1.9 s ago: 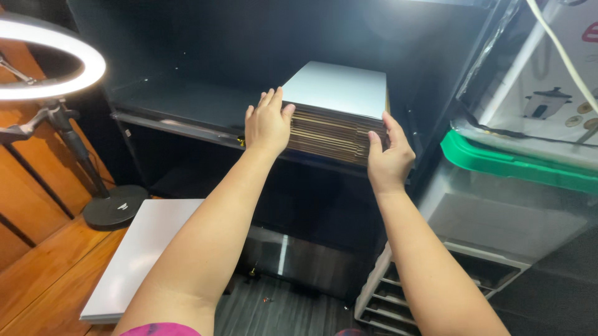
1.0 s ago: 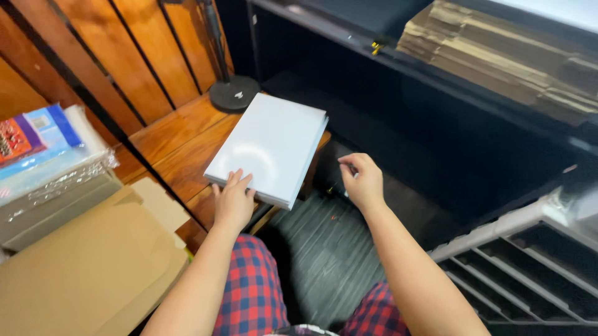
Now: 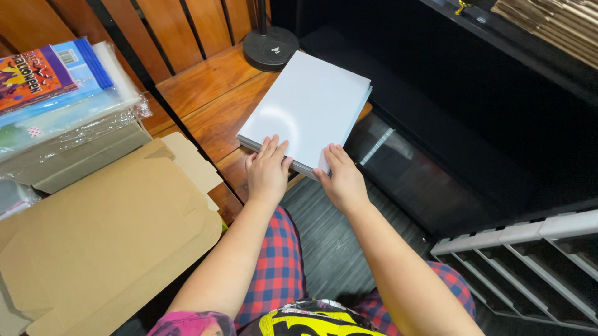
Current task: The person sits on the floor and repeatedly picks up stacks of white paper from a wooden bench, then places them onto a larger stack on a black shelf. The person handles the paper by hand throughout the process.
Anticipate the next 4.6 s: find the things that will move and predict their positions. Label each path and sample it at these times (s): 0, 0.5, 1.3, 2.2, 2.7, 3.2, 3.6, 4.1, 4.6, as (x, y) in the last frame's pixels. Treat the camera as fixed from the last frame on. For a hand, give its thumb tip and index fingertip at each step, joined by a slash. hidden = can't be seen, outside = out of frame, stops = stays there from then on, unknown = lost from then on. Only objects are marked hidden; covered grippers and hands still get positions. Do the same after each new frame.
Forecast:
thin stack of glossy white paper: (307, 109) (307, 109) (310, 105) (315, 111) (316, 118) (315, 118) (317, 102) outside outside
left hand: (292, 158)/(287, 143) (291, 157)/(288, 144) (264, 131)/(237, 125) (270, 145)/(249, 139) (279, 164)/(262, 163) (276, 157)/(261, 147) (271, 139)/(256, 128) (298, 75)/(271, 45) outside
right hand: (314, 171)/(326, 152) (315, 168)/(326, 152) (323, 157)/(343, 142) (343, 168)/(353, 150) (360, 166)/(364, 149) (357, 162)/(357, 153) (362, 147)/(365, 134) (449, 77)/(454, 51) outside

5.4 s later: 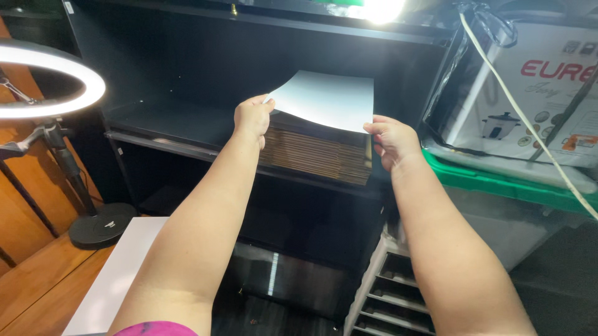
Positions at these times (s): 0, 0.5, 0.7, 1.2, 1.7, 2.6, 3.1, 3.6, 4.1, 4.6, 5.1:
thin stack of glossy white paper: (326, 98) (321, 102) (321, 107) stops
left hand: (275, 102)/(272, 98) (270, 109)/(267, 106) (270, 111)/(267, 109) (271, 115)/(267, 114) (268, 114)/(266, 114) (278, 135)/(268, 113) (274, 168)/(255, 144) (167, 305)/(144, 292) (145, 329)/(136, 313) (147, 332)/(138, 311) (130, 312)/(111, 304)
right hand: (357, 128)/(367, 116) (351, 131)/(360, 119) (352, 132)/(362, 121) (353, 131)/(363, 122) (354, 131)/(362, 125) (352, 158)/(358, 128) (342, 175)/(355, 143) (298, 234)/(296, 221) (217, 291)/(215, 279) (173, 325)/(184, 294) (170, 325)/(184, 296)

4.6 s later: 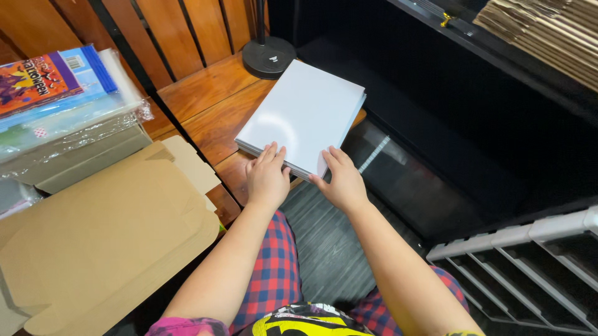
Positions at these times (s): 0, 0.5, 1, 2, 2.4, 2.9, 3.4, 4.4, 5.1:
thin stack of glossy white paper: (303, 116) (303, 116) (299, 118) (303, 117) (301, 116) (301, 117) (299, 126) (305, 108) outside
left hand: (288, 170)/(284, 150) (278, 147)/(265, 134) (263, 145)/(244, 136) (255, 137)/(244, 129) (256, 131)/(239, 122) (260, 143)/(242, 133) (262, 170)/(250, 163) (266, 145)/(251, 127) (321, 37)/outside
right hand: (311, 175)/(324, 154) (309, 174)/(324, 156) (309, 175)/(323, 156) (310, 175)/(324, 156) (313, 171)/(335, 153) (331, 168)/(340, 158) (343, 171)/(347, 164) (352, 156)/(356, 141) (506, 60)/(516, 26)

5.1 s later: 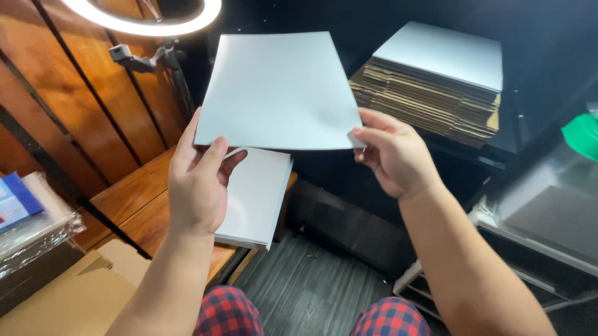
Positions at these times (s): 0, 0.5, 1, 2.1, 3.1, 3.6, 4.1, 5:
thin stack of glossy white paper: (278, 91) (407, 30) (461, 28) (459, 43) (458, 45) (459, 46) (463, 47) (459, 64)
left hand: (221, 141)/(203, 111) (336, 50)/(323, 35) (390, 38)/(377, 24) (395, 49)/(383, 40) (390, 52)/(378, 47) (392, 56)/(378, 49) (389, 57)/(377, 51) (244, 223)/(243, 215)
right hand: (354, 130)/(354, 109) (458, 75)/(464, 55) (492, 72)/(507, 59) (488, 73)/(498, 65) (488, 78)/(500, 72) (503, 80)/(512, 72) (500, 107)/(508, 87) (385, 178)/(383, 173)

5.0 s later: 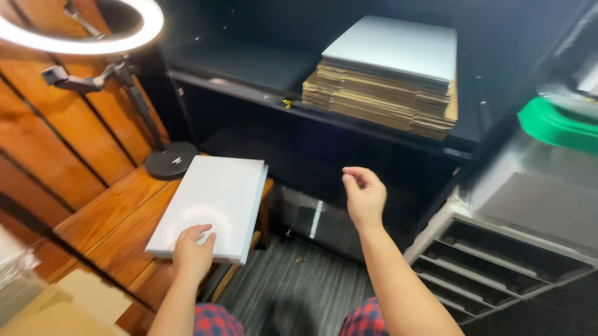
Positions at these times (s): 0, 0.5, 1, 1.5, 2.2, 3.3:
left hand: (212, 234)/(212, 227) (211, 248)/(204, 237) (211, 246)/(206, 236) (212, 248)/(204, 239) (245, 252)/(209, 239) (244, 248)/(216, 240)
right hand: (346, 177)/(344, 171) (253, 238)/(252, 225) (231, 257)/(233, 237) (232, 259)/(234, 237) (259, 254)/(251, 223) (250, 250)/(247, 240)

